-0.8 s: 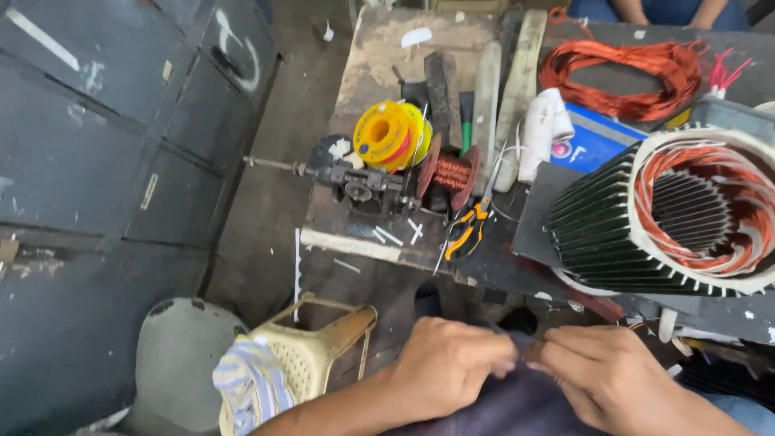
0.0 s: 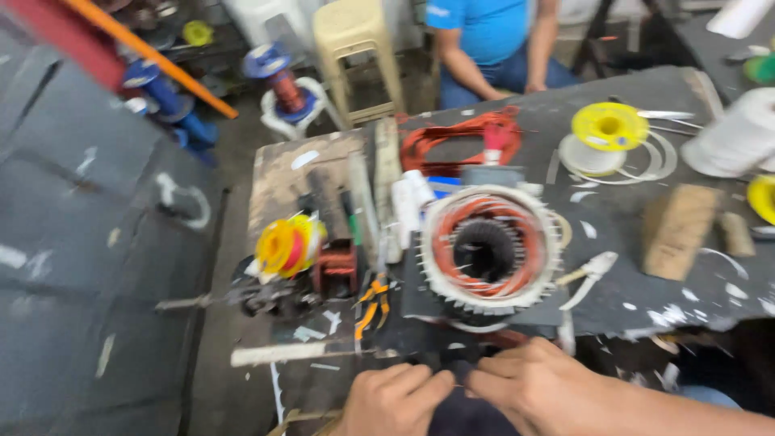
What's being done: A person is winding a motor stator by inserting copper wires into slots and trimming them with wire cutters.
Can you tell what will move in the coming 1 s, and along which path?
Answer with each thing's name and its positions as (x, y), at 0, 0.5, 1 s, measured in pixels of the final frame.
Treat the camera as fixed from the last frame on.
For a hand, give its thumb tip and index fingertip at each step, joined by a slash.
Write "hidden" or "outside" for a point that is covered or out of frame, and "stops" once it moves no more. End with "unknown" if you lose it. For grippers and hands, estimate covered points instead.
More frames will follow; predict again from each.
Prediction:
short copper wire strands: (459, 370) (505, 341) (437, 336)
left hand: (438, 381)/(448, 381) (447, 348)/(449, 352) (428, 368)/(438, 375)
right hand: (475, 391)/(487, 398) (593, 336)/(595, 344) (599, 229)/(598, 226)

